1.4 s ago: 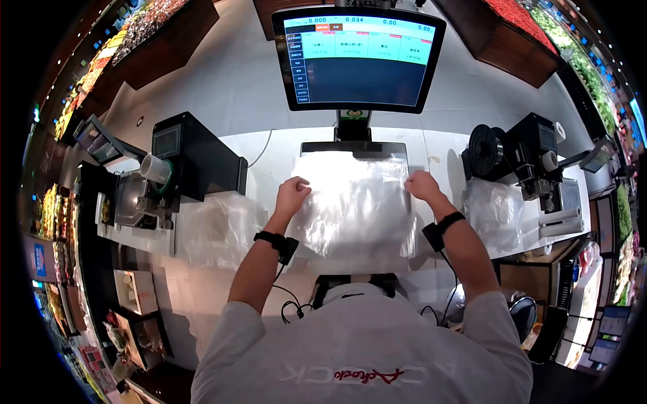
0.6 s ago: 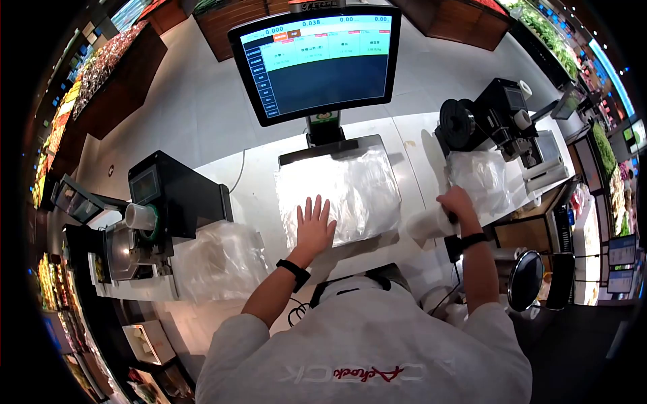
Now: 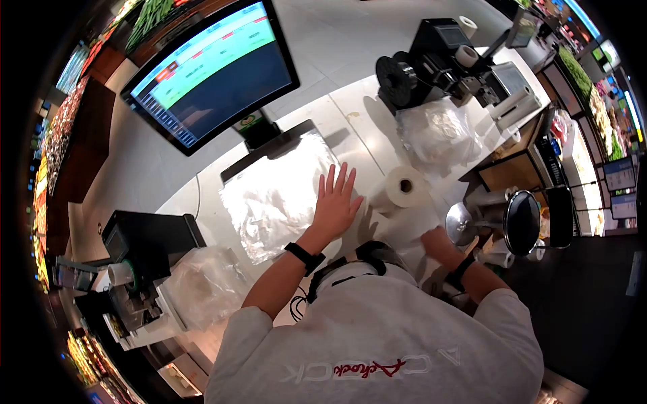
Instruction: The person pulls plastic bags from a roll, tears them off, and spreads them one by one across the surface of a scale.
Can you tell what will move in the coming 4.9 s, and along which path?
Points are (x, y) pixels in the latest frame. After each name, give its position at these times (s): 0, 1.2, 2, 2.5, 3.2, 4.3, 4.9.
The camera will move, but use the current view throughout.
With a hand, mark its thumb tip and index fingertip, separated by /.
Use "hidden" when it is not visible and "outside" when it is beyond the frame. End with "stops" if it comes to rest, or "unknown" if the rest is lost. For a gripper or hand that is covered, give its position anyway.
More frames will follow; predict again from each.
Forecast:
clear plastic bag: (409, 224) (432, 216) (327, 213) (282, 200) (286, 193) stops
clear plastic bag: hidden hidden hidden hidden hidden (435, 182) (423, 208)
left hand: (361, 198)/(353, 170) (418, 178)/(408, 162) (260, 214)/(252, 207) (238, 210)/(226, 200) (233, 221)/(216, 212) (404, 181)/(395, 168) (416, 176)/(408, 166)
right hand: (427, 242)/(428, 244) (460, 201)/(465, 203) (339, 199)/(341, 192) (303, 150)/(301, 138) (391, 164)/(395, 161) (458, 187)/(461, 167) (422, 186)/(425, 191)

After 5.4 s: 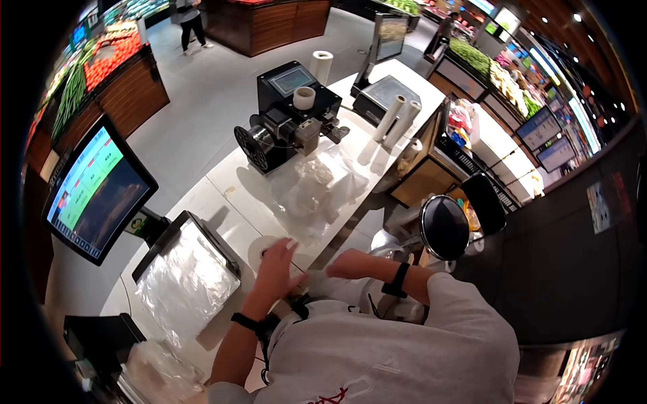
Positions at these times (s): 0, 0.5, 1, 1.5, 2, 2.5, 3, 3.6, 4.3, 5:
clear plastic bag: (326, 284) (232, 316) (192, 301) (182, 288) stops
clear plastic bag: hidden hidden hidden hidden hidden hidden hidden (308, 259) (269, 289) (222, 322)
left hand: (305, 271)/(297, 247) (191, 323)/(192, 325) (145, 307)/(146, 305) (142, 310)/(131, 304) (154, 335)/(144, 329) (169, 347)/(160, 342) (213, 295)/(203, 287) (282, 251)/(259, 240) (293, 253)/(268, 234) (200, 339)/(196, 334)
right hand: (334, 276)/(333, 272) (256, 307)/(260, 301) (196, 246)/(202, 242) (235, 219)/(251, 212) (256, 239)/(264, 235) (262, 296)/(257, 296) (301, 242)/(295, 226) (286, 245)/(283, 241) (350, 246)/(353, 242) (266, 304)/(264, 297)

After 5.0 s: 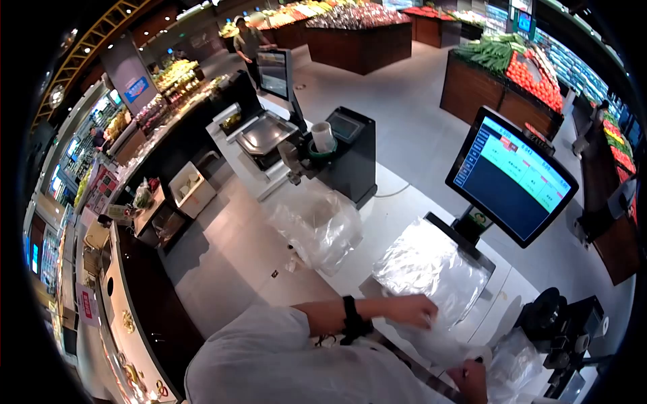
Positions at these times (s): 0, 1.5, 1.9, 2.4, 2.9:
clear plastic bag: (437, 342) (429, 276) (433, 275) stops
left hand: (427, 328)/(428, 321) (395, 255)/(396, 245) (386, 259)/(381, 259) (384, 273)/(385, 278) (395, 271)/(393, 276)
right hand: (449, 375)/(454, 372) (447, 323)/(445, 334) (446, 320)/(443, 325) (457, 312)/(455, 310) (434, 326)/(425, 337)

